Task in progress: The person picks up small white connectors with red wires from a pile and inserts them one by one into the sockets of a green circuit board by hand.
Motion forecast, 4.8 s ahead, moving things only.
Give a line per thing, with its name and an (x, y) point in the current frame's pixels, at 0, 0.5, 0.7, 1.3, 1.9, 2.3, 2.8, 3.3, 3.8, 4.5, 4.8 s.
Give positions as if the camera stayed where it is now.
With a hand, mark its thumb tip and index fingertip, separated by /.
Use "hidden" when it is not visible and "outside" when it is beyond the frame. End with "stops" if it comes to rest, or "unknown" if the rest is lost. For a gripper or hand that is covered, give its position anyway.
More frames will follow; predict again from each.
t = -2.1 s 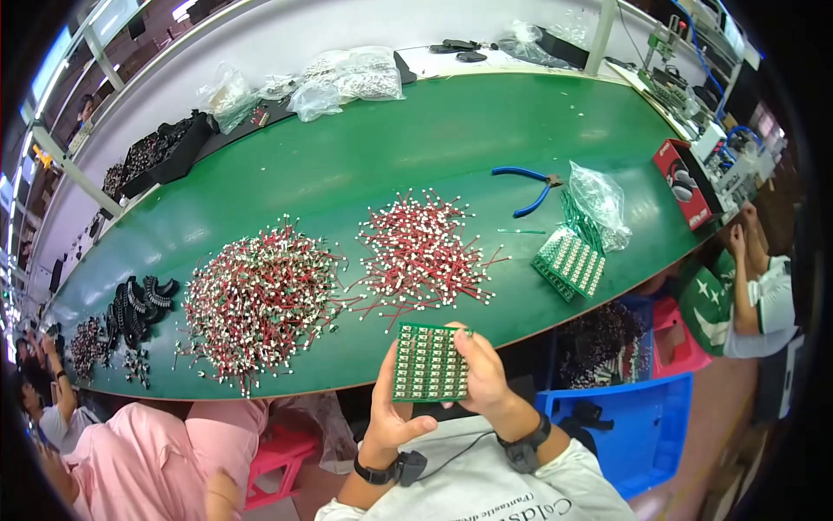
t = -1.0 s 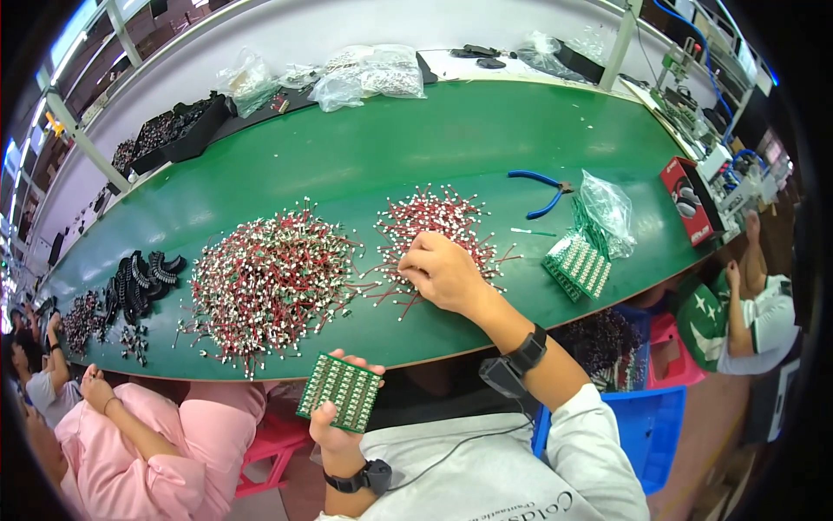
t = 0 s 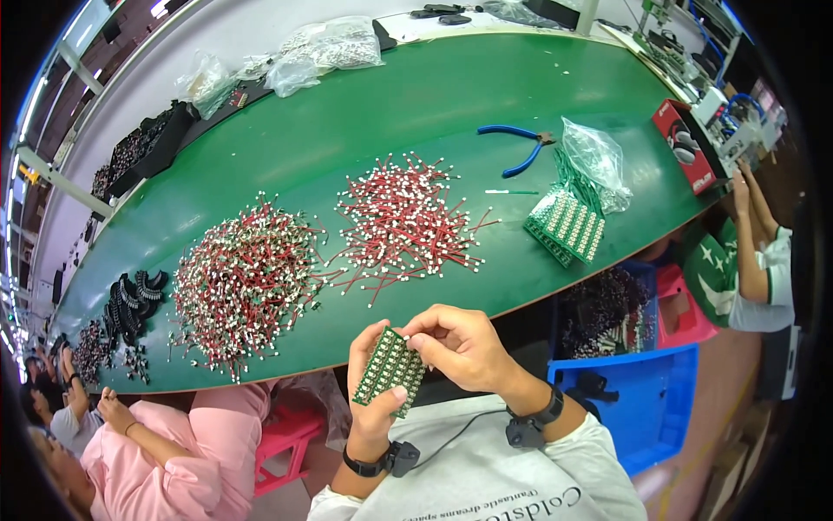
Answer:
green circuit board: (389, 373) (406, 370) (410, 369) (412, 370) (404, 373) (339, 379) (316, 379) (349, 373) (364, 371) (385, 377) (337, 375)
red wire with white connectors: (407, 339) (421, 334) (422, 331) (423, 329) (410, 334) (352, 331) (309, 331) (356, 321) (374, 313) (391, 319) (335, 320)
red wire with white connectors: hidden hidden hidden hidden hidden hidden (323, 278) (349, 365) (370, 340) (382, 340) (348, 327)
left hand: (401, 391)/(382, 323) (418, 388)/(398, 325) (427, 387)/(404, 326) (427, 388)/(412, 331) (417, 388)/(400, 335) (344, 385)/(327, 334) (313, 386)/(296, 337) (360, 383)/(332, 329) (385, 382)/(351, 329) (397, 393)/(368, 335) (351, 390)/(312, 332)
right hand: (415, 339)/(407, 335) (426, 336)/(427, 332) (428, 339)/(432, 335) (429, 339)/(435, 337) (419, 339)/(424, 336) (383, 301)/(375, 289) (346, 281)/(341, 275) (356, 366)/(353, 359) (373, 346)/(376, 339) (392, 344)/(393, 343) (366, 298)/(363, 288)

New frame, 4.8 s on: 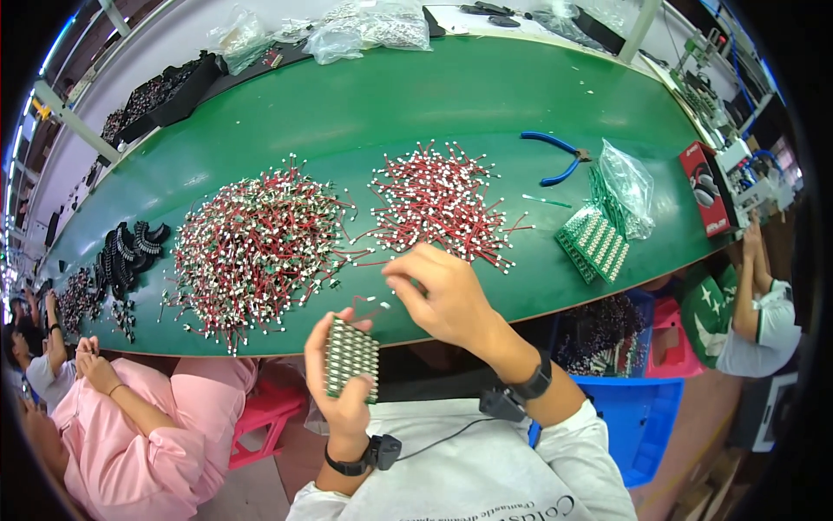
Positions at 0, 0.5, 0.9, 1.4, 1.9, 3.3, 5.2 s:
green circuit board: (351, 361) (329, 364) (352, 358) (379, 350) (387, 356) (383, 358) (271, 404)
red wire with white connectors: (358, 302) (327, 307) (354, 299) (390, 292) (403, 299) (405, 298) hidden
red wire with white connectors: (371, 311) (341, 315) (367, 310) (404, 305) (414, 312) (411, 324) hidden
red wire with white connectors: hidden (356, 247) (415, 215) (402, 349) (410, 326) (397, 326) hidden
left hand: (364, 378)/(330, 312) (340, 377)/(303, 317) (361, 374)/(328, 308) (390, 364)/(362, 299) (397, 376)/(371, 305) (391, 378)/(368, 310) (273, 420)/(225, 364)
right hand: (395, 283)/(394, 272) (373, 254)/(372, 247) (417, 212)/(415, 212) (409, 348)/(409, 339) (411, 327)/(411, 319) (409, 324)/(404, 321) (420, 276)/(418, 266)

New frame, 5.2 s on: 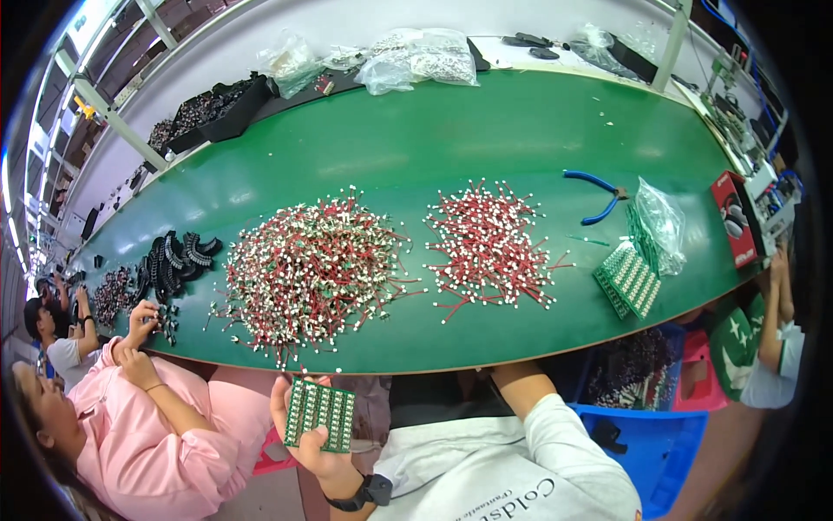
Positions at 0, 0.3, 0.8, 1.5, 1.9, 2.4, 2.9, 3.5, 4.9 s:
green circuit board: (319, 415) (319, 420) (343, 408) (422, 392) (435, 395) (440, 391) (434, 389) (379, 397) (406, 381)
red wire with white connectors: hidden hidden hidden (435, 341) (452, 345) (471, 348) (466, 347) (387, 349) (404, 331)
red wire with white connectors: hidden hidden hidden (460, 355) (475, 360) (477, 367) (476, 370) (401, 361) (440, 348)
red wire with white connectors: hidden hidden hidden (463, 380) (463, 367) (462, 367) (463, 360) (390, 357) (420, 342)
red wire with white connectors: hidden hidden hidden hidden hidden hidden hidden (401, 218) (452, 377)
left hand: (319, 431)/(277, 375) (319, 434)/(275, 378) (342, 422)/(305, 363) (422, 402)/(413, 341) (440, 406)/(427, 346) (445, 406)/(439, 352) (439, 408)/(432, 353) (383, 410)/(364, 356) (405, 392)/(375, 333)
right hand: (466, 306)/(464, 296) (462, 286)/(459, 277) (471, 305)/(468, 297) (469, 383)/(468, 378) (467, 379)/(467, 373) (468, 375)/(472, 372) (458, 372)/(460, 370) (404, 220)/(409, 212) (459, 376)/(459, 377)

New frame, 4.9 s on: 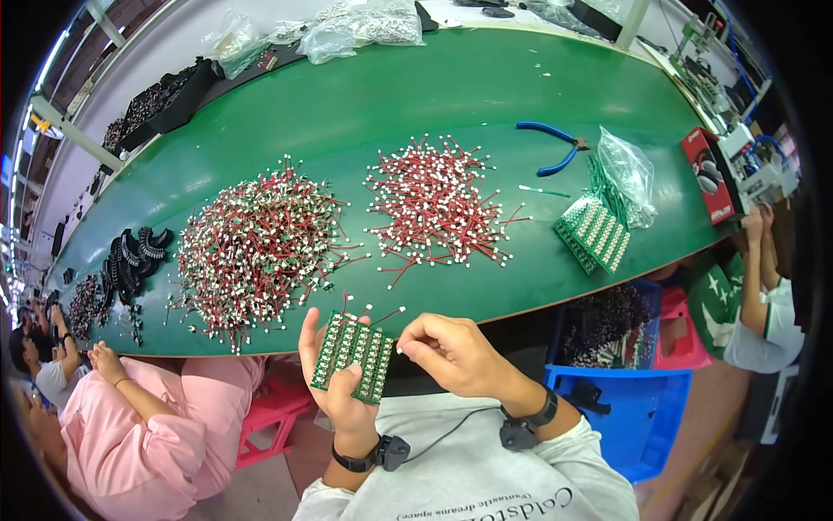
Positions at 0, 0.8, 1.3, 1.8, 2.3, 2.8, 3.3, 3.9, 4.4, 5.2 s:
green circuit board: (353, 357) (370, 361) (373, 367) (328, 364) (338, 360) (375, 359) (378, 361) (377, 360) (378, 357) (323, 339)
red wire with white connectors: (345, 303) (375, 304) (381, 310) (318, 312) (332, 306) (389, 306) (394, 308) (399, 310) hidden hidden
red wire with white connectors: (385, 318) (412, 321) (412, 319) (358, 319) (369, 317) hidden hidden hidden hidden hidden
red wire with white connectors: (363, 314) (394, 319) (396, 327) (336, 319) (349, 315) hidden hidden hidden hidden hidden
red wire with white connectors: (400, 349) (398, 333) (402, 335) (371, 326) (380, 322) hidden hidden hidden hidden (364, 304)
red wire with white connectors: hidden hidden hidden hidden (388, 274) (385, 331) (399, 328) (391, 329) (393, 327) hidden
left hand: (352, 368)/(317, 308) (380, 374)/(331, 311) (378, 382)/(336, 316) (330, 377)/(295, 318) (340, 372)/(310, 317) (388, 372)/(356, 318) (389, 378)/(364, 323) (387, 377)/(369, 327) (383, 372)/(365, 322) (324, 351)/(300, 295)
right hand: (407, 347)/(408, 348) (403, 339)/(409, 338) (406, 342)/(409, 339) (398, 291)/(394, 281) (404, 282)/(401, 274) (389, 341)/(390, 334) (400, 341)/(404, 335) (401, 344)/(398, 337) (402, 330)/(404, 325) (411, 276)/(413, 267)

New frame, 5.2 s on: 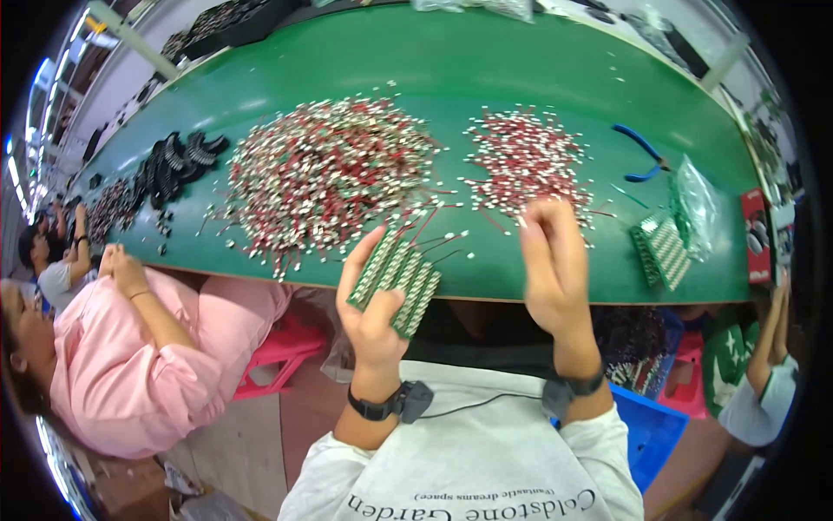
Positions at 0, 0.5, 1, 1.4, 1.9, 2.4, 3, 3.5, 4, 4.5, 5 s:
green circuit board: (394, 281) (438, 241) (498, 236) (456, 267) (433, 285) (441, 283) (439, 304) (419, 306) (436, 310) (442, 317) (452, 321)
red wire with white connectors: hidden hidden hidden hidden (415, 202) (425, 200) (421, 250) (435, 246) (456, 255) (465, 265) hidden
red wire with white connectors: hidden hidden hidden hidden (489, 259) (495, 260) (487, 270) (481, 276) (496, 284) (500, 283) hidden
red wire with white connectors: hidden hidden hidden hidden (458, 217) (465, 217) (473, 257) (457, 253) (479, 260) (486, 267) (501, 272)
red wire with white connectors: (449, 254) (477, 254) (511, 255) (543, 255) (508, 280) (511, 285) (533, 308) (486, 290) (501, 295) (503, 293) hidden
red wire with white connectors: hidden hidden hidden hidden (455, 255) (454, 251) (469, 305) hidden hidden hidden hidden
red wire with white connectors: hidden hidden hidden hidden hidden hidden hidden hidden (471, 314) (473, 299) (478, 297)
left hand: (394, 294)/(378, 228) (445, 258)/(424, 189) (496, 254)/(495, 180) (459, 291)/(451, 194) (413, 309)/(389, 205) (411, 309)/(409, 205) (424, 356)/(394, 227) (415, 323)/(402, 246) (439, 328)/(425, 257) (445, 336)/(427, 268) (456, 340)/(446, 278)
right hand: (512, 237)/(517, 229) (422, 403)/(444, 381) (426, 395)/(454, 375) (438, 394)/(431, 377) (405, 387)/(413, 402) (412, 373)/(420, 392) (405, 370)/(407, 387) (464, 361)/(450, 363) (478, 317)/(479, 308) (476, 306)/(484, 301) (478, 307)/(484, 301)

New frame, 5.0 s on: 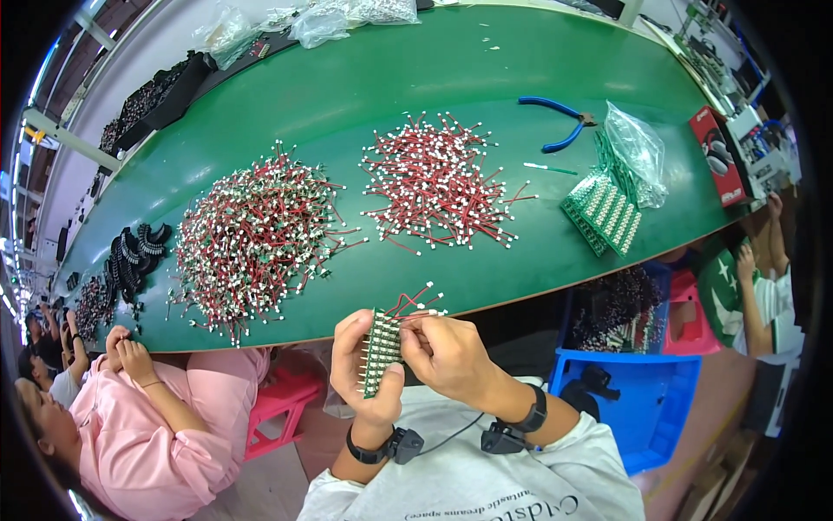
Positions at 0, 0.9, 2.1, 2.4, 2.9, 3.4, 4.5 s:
green circuit board: (381, 353) (357, 347) (350, 344) (370, 342) (380, 348) (397, 351) (403, 351)
red wire with white connectors: hidden hidden (346, 288) (371, 285) hidden hidden hidden
red wire with white connectors: hidden hidden (385, 296) (410, 294) hidden hidden hidden
red wire with white connectors: (418, 294) hidden (364, 283) (392, 280) hidden hidden hidden
red wire with white connectors: hidden hidden (395, 300) (419, 301) hidden hidden hidden
red wire with white connectors: (404, 323) (379, 308) (381, 311) (409, 313) hidden hidden hidden
red wire with white connectors: hidden hidden (449, 248) (401, 359) (396, 324) (412, 322) (418, 325)
left hand: (393, 369)/(362, 316) (362, 361)/(329, 305) (351, 354)/(321, 301) (376, 356)/(343, 300) (393, 363)/(370, 311) (408, 357)/(390, 308) (414, 355)/(401, 309)
right hand: (407, 333)/(410, 326) (407, 295)/(408, 286) (449, 252)/(450, 249) (414, 350)/(416, 346) (401, 331)/(403, 323) (418, 346)/(419, 328) (423, 334)/(424, 331)

